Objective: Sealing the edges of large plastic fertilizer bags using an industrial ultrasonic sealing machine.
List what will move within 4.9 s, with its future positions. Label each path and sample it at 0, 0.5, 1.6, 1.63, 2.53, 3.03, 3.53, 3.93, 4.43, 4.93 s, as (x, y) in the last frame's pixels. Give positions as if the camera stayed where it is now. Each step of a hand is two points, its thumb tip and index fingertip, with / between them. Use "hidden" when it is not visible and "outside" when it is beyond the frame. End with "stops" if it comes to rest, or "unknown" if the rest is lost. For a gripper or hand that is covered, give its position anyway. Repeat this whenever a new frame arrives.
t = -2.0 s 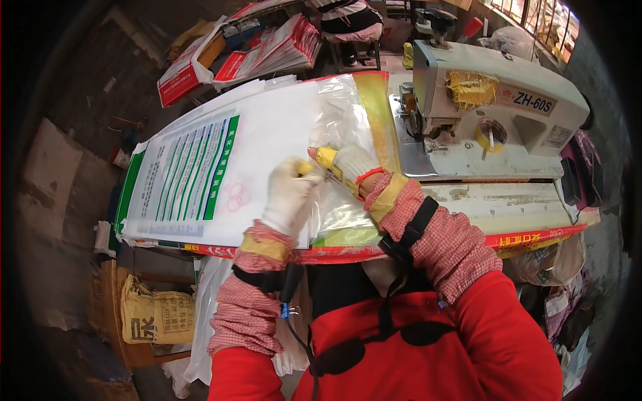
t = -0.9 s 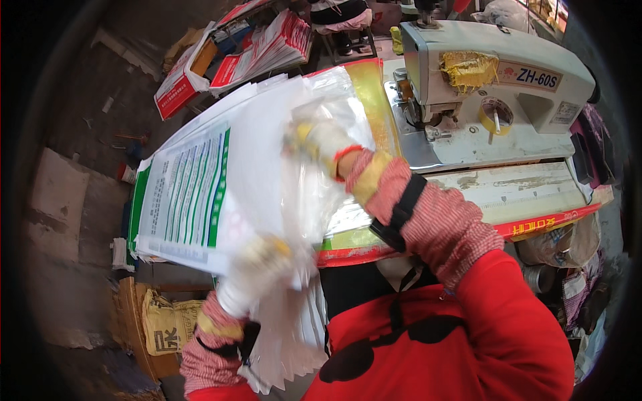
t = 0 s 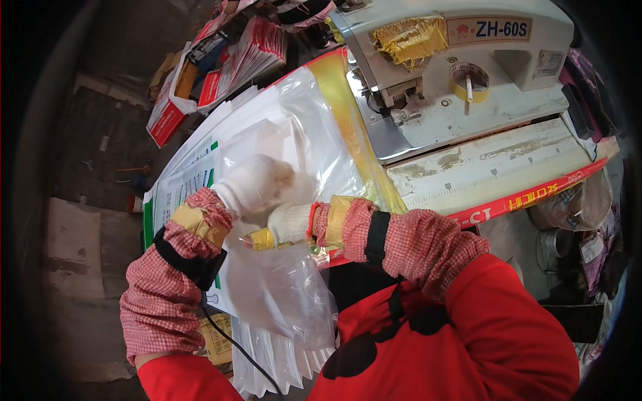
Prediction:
white printed fertilizer bag with clear liner: (251, 226) (247, 199) (291, 220) (288, 220) (349, 231) (343, 209) (325, 191) (371, 140) (316, 173) (319, 186)
left hand: (280, 171)/(286, 163) (216, 80)/(215, 85) (240, 52)/(239, 49) (234, 50)/(234, 48) (359, 98)/(357, 96) (350, 88)/(348, 87) (353, 109)/(351, 99) (407, 294)/(402, 275) (319, 276)/(315, 264) (366, 340)/(350, 326)
right hand: (245, 245)/(246, 220) (253, 253)/(254, 246) (348, 204)/(351, 195) (344, 204)/(348, 193) (434, 254)/(438, 219) (422, 214)/(420, 187) (392, 136)/(387, 131) (393, 154)/(379, 141) (377, 148)/(369, 145) (376, 183)/(372, 178)

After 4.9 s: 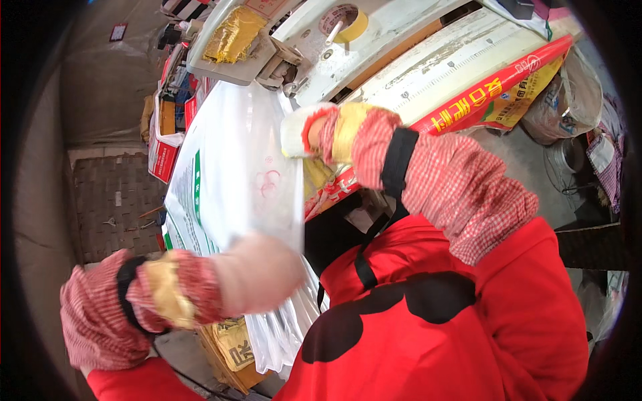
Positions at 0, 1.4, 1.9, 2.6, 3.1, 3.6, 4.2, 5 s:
white printed fertilizer bag with clear liner: (233, 175) (224, 145) (205, 138) (215, 129) (218, 136) (189, 128) (178, 150) (209, 195)
left hand: (294, 294)/(278, 282) (320, 253)/(298, 237) (277, 210)/(270, 211) (299, 206)/(314, 193) (288, 231)/(279, 220) (287, 127)/(285, 121) (101, 184)/(93, 176) (280, 238)/(244, 208)
right hand: (305, 152)/(303, 149) (300, 145)/(303, 134) (276, 156)/(280, 151) (296, 109)/(269, 125) (307, 145)/(310, 139) (286, 125)/(283, 113) (254, 135)/(260, 130) (305, 135)/(292, 127)

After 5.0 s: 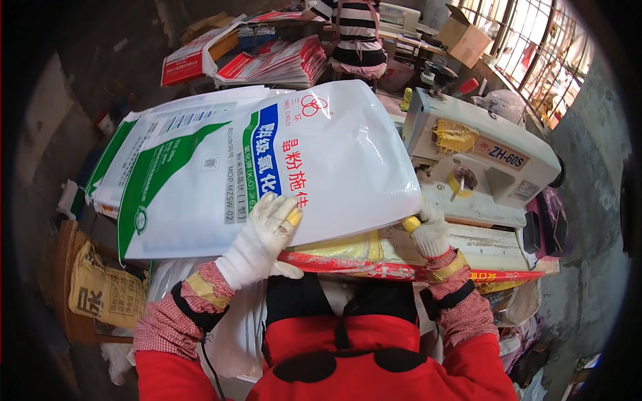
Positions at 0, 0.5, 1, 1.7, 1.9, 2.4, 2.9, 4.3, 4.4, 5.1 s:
white printed fertilizer bag with clear liner: (269, 165) (238, 209) (228, 202) (233, 209) (230, 211) (92, 252) (175, 308) (187, 306) stops
left hand: (293, 265)/(292, 214) (185, 300)/(175, 274) (248, 321)/(230, 304) (228, 308)/(236, 298) (215, 308)/(218, 303) (80, 324)/(82, 320) (207, 368)/(207, 363) (213, 370)/(210, 368) (213, 370)/(210, 367) (212, 375)/(209, 371)
right hand: (396, 218)/(396, 206) (332, 272)/(316, 256) (288, 199)/(280, 188) (340, 182)/(337, 166) (357, 189)/(350, 177) (173, 211)/(166, 201) (227, 260)/(225, 252) (236, 262)/(244, 260) (236, 262)/(244, 260) (235, 266)/(247, 267)

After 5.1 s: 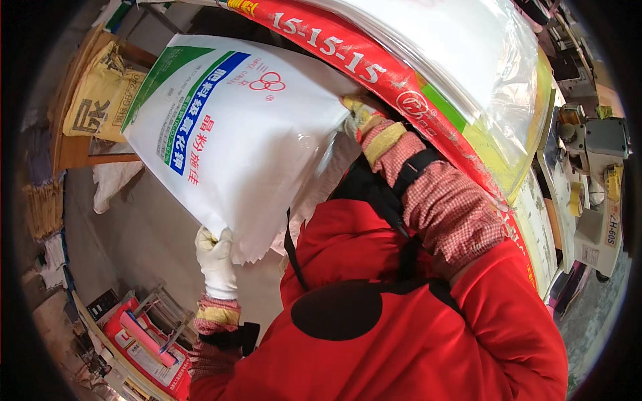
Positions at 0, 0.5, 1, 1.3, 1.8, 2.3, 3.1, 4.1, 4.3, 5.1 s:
white printed fertilizer bag with clear liner: (231, 130) (227, 126) (217, 124) (215, 120) (214, 119) (212, 113) (208, 111) hidden hidden hidden
white printed fertilizer bag with clear liner: (441, 30) (441, 30) (441, 30) (441, 30) (441, 30) (441, 30) (441, 30) outside outside outside
left hand: (227, 231)/(223, 224) (228, 225)/(222, 217) (229, 222)/(225, 216) (226, 220)/(217, 213) (226, 220)/(216, 214) (223, 219)/(218, 210) (216, 217)/(212, 213) (513, 76)/(503, 62) (499, 54)/(491, 48) (512, 29)/(508, 24)
right hand: (322, 96)/(332, 105) (323, 97)/(329, 112) (314, 109)/(310, 128) (293, 84)/(296, 104) (298, 111)/(292, 110) (273, 147)/(264, 148) (339, 85)/(330, 86) (517, 144)/(502, 137) (536, 87)/(526, 85) (528, 50)/(522, 58)

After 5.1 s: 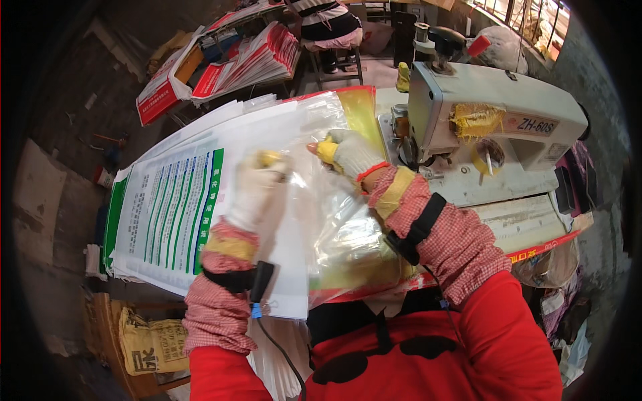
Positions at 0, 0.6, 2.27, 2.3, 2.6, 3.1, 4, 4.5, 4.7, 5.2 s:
white printed fertilizer bag with clear liner: (221, 206) (221, 215) (282, 232) (282, 232) (300, 244) (335, 273) (342, 264) (331, 221) (345, 248) (346, 213)
left hand: (285, 162)/(281, 159) (305, 325)/(309, 319) (335, 52)/(330, 50) (336, 53)/(331, 52) (332, 58)/(319, 56) (360, 130)/(358, 127) (375, 135)/(372, 132) (383, 151)/(376, 142) (468, 221)/(459, 207) (438, 226)/(422, 214)
right hand: (311, 152)/(322, 153) (288, 138)/(279, 128) (426, 222)/(440, 190) (422, 223)/(436, 190) (379, 247)/(377, 240) (412, 279)/(403, 270) (424, 280)/(423, 257) (400, 185)/(399, 182) (388, 178)/(386, 169) (399, 190)/(398, 186)

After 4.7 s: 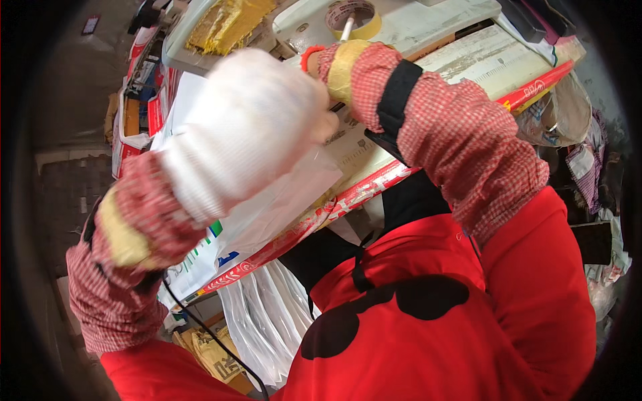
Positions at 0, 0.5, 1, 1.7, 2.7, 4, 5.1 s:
white printed fertilizer bag with clear liner: (256, 206) (221, 184) (223, 173) (202, 196) (193, 167) (199, 191) (136, 162)
left hand: (315, 122)/(286, 116) (214, 177)/(224, 163) (213, 132)/(223, 143) (256, 331)/(250, 324) (231, 278)/(219, 274) (242, 188)/(244, 167) (86, 251)/(65, 241)
right hand: (280, 112)/(277, 104) (275, 124)/(276, 119) (281, 120)/(279, 118) (268, 131)/(266, 123) (289, 161)/(287, 149) (263, 149)/(261, 158) (227, 152)/(227, 150)

